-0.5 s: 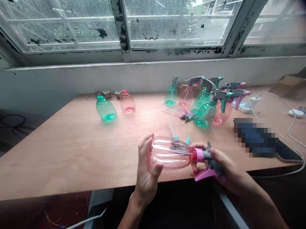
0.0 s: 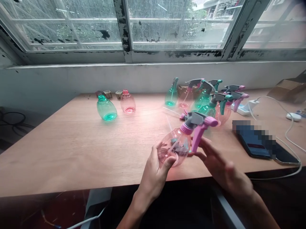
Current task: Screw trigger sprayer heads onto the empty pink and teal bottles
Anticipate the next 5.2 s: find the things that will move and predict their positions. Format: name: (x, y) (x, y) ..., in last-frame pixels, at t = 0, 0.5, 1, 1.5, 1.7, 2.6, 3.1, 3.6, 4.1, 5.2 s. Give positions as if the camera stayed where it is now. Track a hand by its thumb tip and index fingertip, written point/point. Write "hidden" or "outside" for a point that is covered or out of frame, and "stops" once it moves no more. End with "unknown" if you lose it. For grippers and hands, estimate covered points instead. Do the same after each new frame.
pink spray bottle with trigger head: (179, 142) (206, 142) (216, 132) (223, 125) (220, 127) stops
translucent teal bottle: (107, 109) (107, 109) (107, 109) (107, 109) (107, 109) (103, 102) (115, 94) (117, 88) (117, 82) (135, 142)
teal and grey trigger sprayer head: (179, 146) (179, 146) (179, 146) (179, 146) (179, 146) (160, 103) (152, 96) (144, 99) (146, 97) (213, 161)
left hand: (174, 156)/(165, 142) (186, 172)/(182, 143) (179, 165)/(171, 137) (110, 103)/(89, 94) (115, 103)/(106, 100) (109, 102)/(101, 98) (125, 96)/(120, 90) (125, 91)/(122, 85) (123, 84)/(119, 76) (140, 148)/(131, 134)
right hand: (224, 163)/(195, 138) (206, 146)/(210, 131) unknown

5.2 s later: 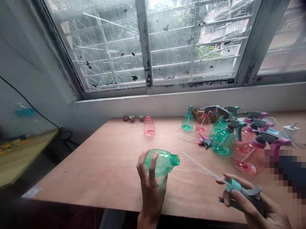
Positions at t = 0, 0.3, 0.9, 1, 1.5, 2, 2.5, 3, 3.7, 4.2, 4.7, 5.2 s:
translucent teal bottle: (161, 162) (164, 168) (159, 174) (161, 175) (172, 165) (170, 173) (171, 170) (172, 172) (172, 175) (174, 172) stops
teal and grey trigger sprayer head: (245, 196) (236, 197) (188, 188) (192, 192) (201, 181) (203, 187) (203, 184) (206, 184) stops
left hand: (163, 169)/(157, 154) (161, 177)/(164, 158) (145, 170)/(134, 157) (149, 168)/(144, 157) (164, 175)/(158, 160) (167, 179)/(160, 161) (166, 177)/(158, 161) (170, 183)/(163, 164) (175, 191)/(155, 158) (172, 186)/(158, 158) (171, 185)/(161, 159) (173, 185)/(163, 164)
right hand: (233, 191)/(226, 182) (224, 190)/(217, 182) (178, 187)/(177, 181) (182, 190)/(181, 181) (193, 176)/(190, 173) (189, 186)/(189, 181) (190, 184)/(190, 177) (191, 181)/(191, 178) (193, 184)/(192, 179) stops

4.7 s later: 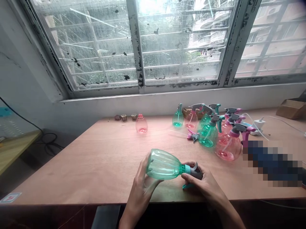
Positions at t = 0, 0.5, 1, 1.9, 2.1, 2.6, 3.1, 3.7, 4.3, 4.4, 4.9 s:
left hand: (162, 176)/(152, 153) (163, 176)/(154, 158) (161, 177)/(150, 154) (166, 182)/(151, 154) stops

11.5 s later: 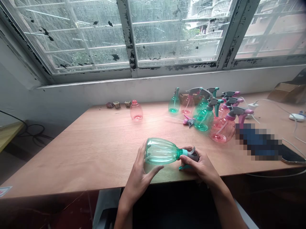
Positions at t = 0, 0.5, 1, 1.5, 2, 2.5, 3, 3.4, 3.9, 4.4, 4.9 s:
left hand: (161, 163)/(149, 140) (161, 163)/(149, 140) (161, 162)/(151, 141) (161, 162)/(152, 142) (161, 162)/(150, 140) (162, 162)/(152, 143) (162, 162)/(153, 143) (162, 162)/(153, 143) (162, 162)/(153, 143) stops

